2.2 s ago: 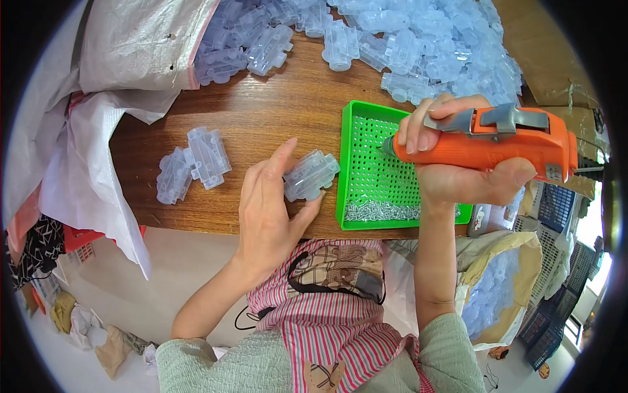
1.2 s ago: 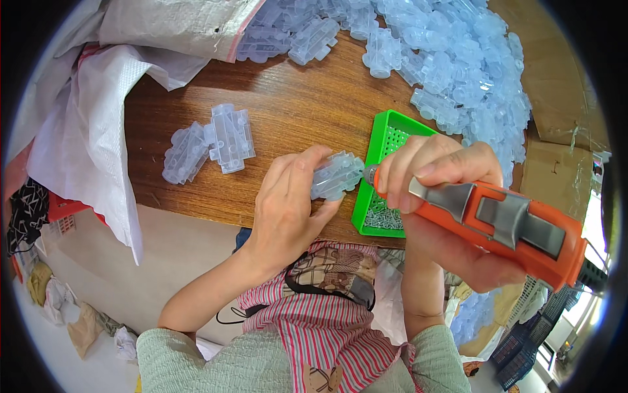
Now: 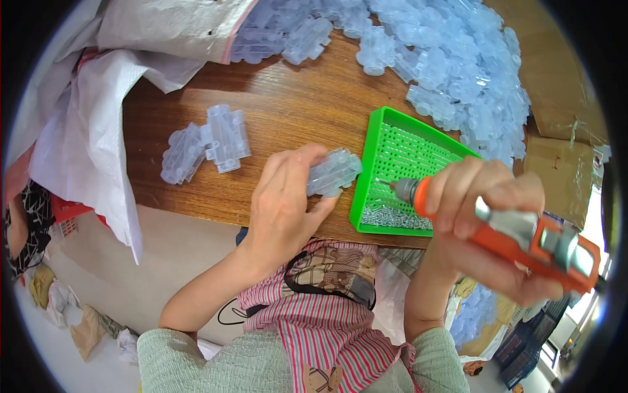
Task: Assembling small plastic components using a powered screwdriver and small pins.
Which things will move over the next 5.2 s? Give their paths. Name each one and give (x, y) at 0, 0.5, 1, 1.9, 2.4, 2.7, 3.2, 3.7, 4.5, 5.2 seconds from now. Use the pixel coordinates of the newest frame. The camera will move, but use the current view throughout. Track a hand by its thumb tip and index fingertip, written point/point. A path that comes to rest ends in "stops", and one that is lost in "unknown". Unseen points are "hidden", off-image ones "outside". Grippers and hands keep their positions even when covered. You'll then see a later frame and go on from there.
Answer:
orange electric screwdriver: (500, 230) (460, 231) (516, 207) (501, 201) (462, 223) (457, 239) (508, 204) (492, 195) (474, 200) (536, 186)
translucent blue plastic part: (334, 172) (332, 171) (328, 180) (335, 185) (331, 186) (333, 182) (340, 192) (336, 185) (336, 187) (256, 142)
left hand: (323, 191)/(319, 151) (323, 194)/(319, 148) (310, 199)/(338, 162) (331, 216)/(326, 129) (333, 211)/(326, 130) (331, 210)/(328, 127) (321, 226)/(348, 141) (324, 212)/(328, 146) (331, 204)/(332, 148) (274, 160)/(279, 115)
right hand: (555, 314)/(503, 197) (535, 334)/(474, 202) (564, 276)/(512, 165) (543, 269)/(488, 163) (528, 318)/(432, 178) (534, 292)/(411, 169) (537, 270)/(473, 164) (524, 256)/(454, 150) (532, 305)/(438, 150) (578, 245)/(516, 142)

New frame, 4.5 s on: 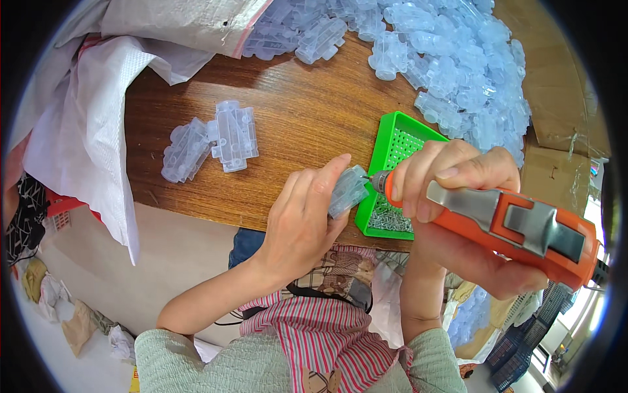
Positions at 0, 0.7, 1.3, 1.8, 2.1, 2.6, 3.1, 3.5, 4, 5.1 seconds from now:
orange electric screwdriver: (491, 216) (543, 204) (528, 196) (507, 198) (506, 199) (532, 230) (489, 235) (503, 243) (499, 214) (464, 277)
translucent blue plastic part: (346, 192) (267, 141) (257, 150) stops
translucent blue plastic part: (388, 56) (388, 56) (391, 57) (355, 149) (355, 147) (344, 183) (347, 182) (347, 183) (345, 180) (350, 182)
left hand: (337, 207)/(345, 152) (282, 160)/(291, 114) (385, 82)/(381, 62) (326, 153)/(347, 125) (334, 163)/(361, 100) (315, 200)/(352, 160) (320, 199)/(352, 161) (319, 200)/(351, 162) (319, 197)/(350, 157) (323, 203)/(352, 162)
right hand: (535, 314)/(462, 166) (576, 260)/(529, 161) (556, 239)/(496, 158) (534, 244)/(481, 157) (533, 243)/(481, 159) (556, 293)/(526, 194) (516, 323)/(451, 187) (528, 317)/(474, 204) (535, 276)/(478, 176) (527, 333)/(483, 226)

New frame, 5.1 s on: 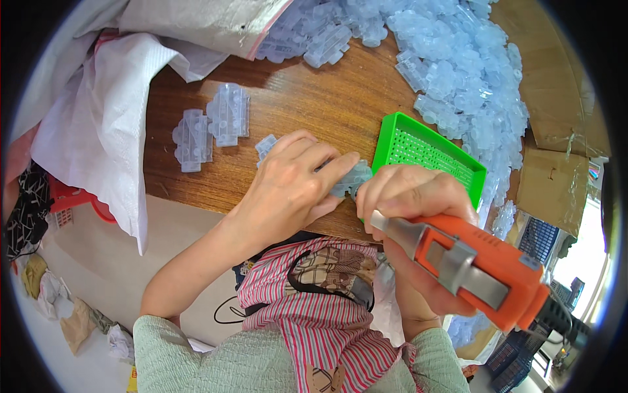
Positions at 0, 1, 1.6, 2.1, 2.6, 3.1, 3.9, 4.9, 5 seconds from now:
orange electric screwdriver: (461, 257) (492, 206) (470, 206) (493, 217) (490, 204) (502, 234) (433, 258) (557, 128) (557, 128)
left hand: (327, 199)/(355, 159) (325, 193)/(356, 143) (332, 191)/(354, 140) (331, 193)/(350, 145) (328, 192)/(352, 144) (329, 190)/(355, 141) (349, 183)/(350, 150) (285, 174)/(258, 114) (285, 173)/(256, 116)
right hand: (527, 313)/(475, 205) (525, 268)/(467, 171) (516, 298)/(438, 154) (538, 298)/(463, 164) (526, 267)/(462, 173) (542, 316)/(507, 202) (497, 295)/(376, 166) (366, 188)/(416, 152) (345, 187)/(378, 145)

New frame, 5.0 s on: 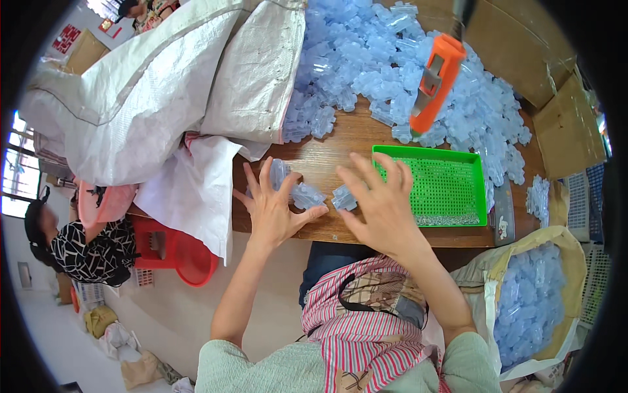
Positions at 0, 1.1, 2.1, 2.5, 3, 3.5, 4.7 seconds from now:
translucent blue plastic part: (344, 197) (541, 306) hidden hidden hidden hidden hidden
translucent blue plastic part: (280, 174) (291, 188) hidden hidden hidden hidden hidden
translucent blue plastic part: (253, 193) (283, 160) hidden hidden hidden hidden hidden
left hand: (322, 213)/(296, 179) (299, 165)/(278, 171) (497, 305)/(521, 276) (464, 363)/(492, 342) (446, 374)/(472, 378) outside (510, 302)/(524, 281)
right hand: (353, 205)/(356, 168) (522, 304)/(550, 306) (486, 307)/(520, 278) (537, 306)/(554, 305) (513, 351)/(544, 335) (518, 312)/(533, 293) (526, 304)/(536, 281)

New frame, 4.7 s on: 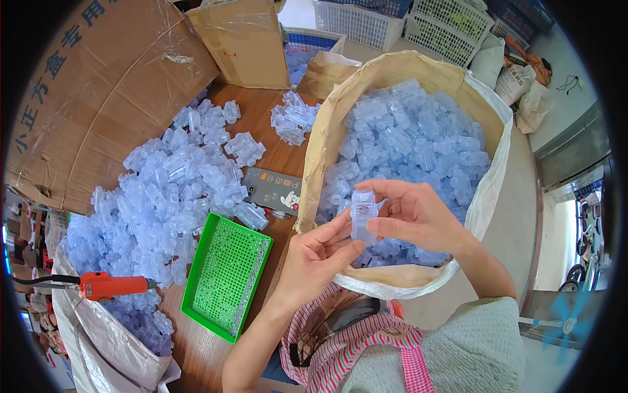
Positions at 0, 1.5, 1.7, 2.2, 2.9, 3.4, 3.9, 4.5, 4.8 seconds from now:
translucent blue plastic part: (364, 216) (228, 269) (207, 269) (208, 268) (219, 275) (207, 286) (191, 297) (193, 292) (192, 289)
small red-handled screwdriver: (277, 213) (277, 213) (277, 213) (289, 202) (232, 268) (242, 271) (248, 270) (245, 284) (247, 280)
left hand: (357, 247)/(351, 205) (234, 292)/(207, 252) (214, 287)/(192, 252) (211, 282)/(197, 248) (197, 278)/(216, 245) (187, 301)/(207, 259) (170, 311)/(193, 268) (171, 303)/(197, 263) (174, 305)/(189, 262)
right hand: (370, 227)/(356, 190) (276, 229)/(257, 193) (289, 212)/(284, 200) (295, 202)/(297, 195) (255, 262)/(231, 262) (259, 274)/(232, 265) (241, 256)/(253, 281) (244, 296)/(249, 284) (238, 270)/(259, 292)

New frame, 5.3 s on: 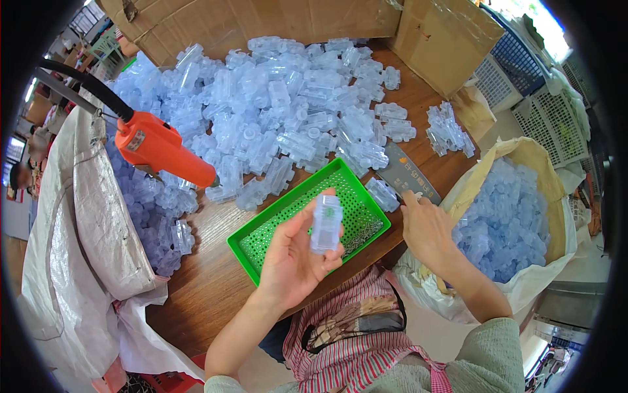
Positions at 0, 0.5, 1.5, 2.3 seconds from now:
left hand: (295, 209)/(328, 191) (301, 208)/(340, 194) (372, 207)/(370, 171) (455, 242)/(454, 221)
right hand: (405, 211)/(410, 203) (401, 214)/(399, 194) (505, 218)/(511, 219) (467, 252)/(482, 218)

